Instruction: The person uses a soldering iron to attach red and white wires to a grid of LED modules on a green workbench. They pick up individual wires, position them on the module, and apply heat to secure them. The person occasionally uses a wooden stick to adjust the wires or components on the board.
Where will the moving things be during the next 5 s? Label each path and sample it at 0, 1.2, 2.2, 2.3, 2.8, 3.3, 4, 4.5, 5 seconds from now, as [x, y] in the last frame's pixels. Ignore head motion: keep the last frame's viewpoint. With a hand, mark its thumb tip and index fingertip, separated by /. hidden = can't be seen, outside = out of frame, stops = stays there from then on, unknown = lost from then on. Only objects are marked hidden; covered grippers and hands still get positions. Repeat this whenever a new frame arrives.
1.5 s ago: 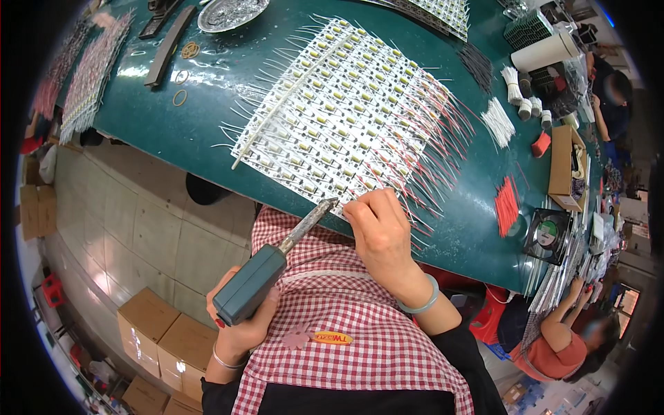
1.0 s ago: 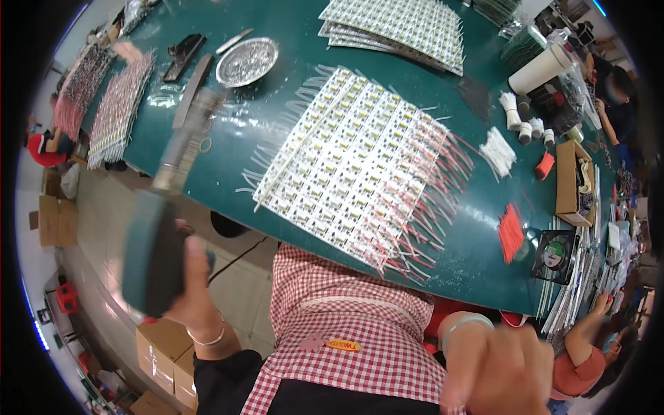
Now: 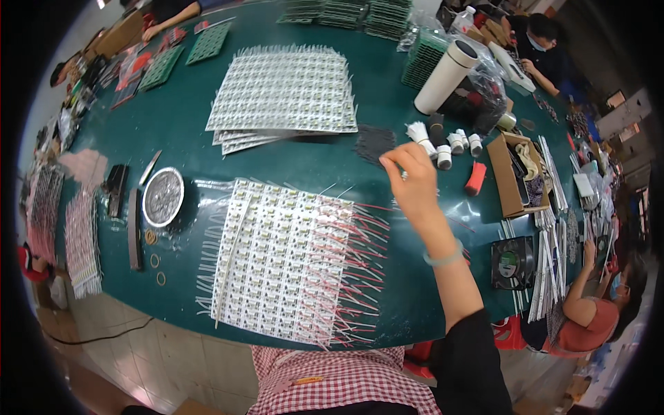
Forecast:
dark green soldering gun: hidden [163, 236] [232, 245] [235, 241] [248, 241] [276, 243] [288, 242] [292, 246] [282, 247]
small bunch of black wires: hidden hidden hidden hidden [338, 193] [340, 205] stops
left hand: [48, 236]/[36, 230] [183, 273]/[176, 274] [247, 278]/[223, 250] [253, 275]/[229, 247] [265, 275]/[244, 248] [286, 274]/[272, 261] [290, 269]/[283, 259] [290, 273]/[283, 267] [286, 278]/[277, 264]
right hand: [388, 162]/[392, 163] [370, 145]/[372, 138] [369, 184]/[369, 181] [369, 183]/[369, 181] [357, 202]/[347, 191] [342, 219]/[333, 202] stops

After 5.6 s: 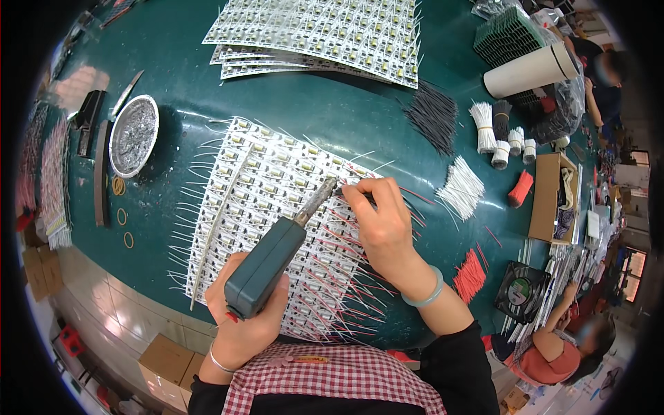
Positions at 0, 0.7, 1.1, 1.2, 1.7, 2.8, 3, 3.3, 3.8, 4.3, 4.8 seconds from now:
dark green soldering gun: [280, 240] [286, 240] [269, 243] [268, 245] [272, 255] [279, 260] [271, 260] [268, 261] [268, 272] [276, 271] [266, 277]
small bunch of black wires: [364, 196] [363, 196] [363, 196] [365, 195] [355, 211] [356, 212] [355, 212] [357, 211] [351, 227] [348, 224] [345, 222]
left hand: [280, 279]/[272, 265] [283, 279]/[272, 269] [274, 285]/[264, 269] [273, 286]/[263, 269] [278, 293]/[267, 277] [278, 294]/[269, 290] [273, 298]/[264, 283] [273, 299]/[262, 283] [271, 307]/[261, 294] [274, 304]/[264, 298] [268, 311]/[260, 299]
right hand: [357, 206]/[350, 188] [358, 207]/[350, 190] [357, 207]/[350, 189] [358, 210]/[352, 190] [351, 224]/[344, 203] [351, 223]/[343, 203] [351, 223]/[343, 202] [351, 223]/[345, 203] [345, 239]/[339, 218] stops

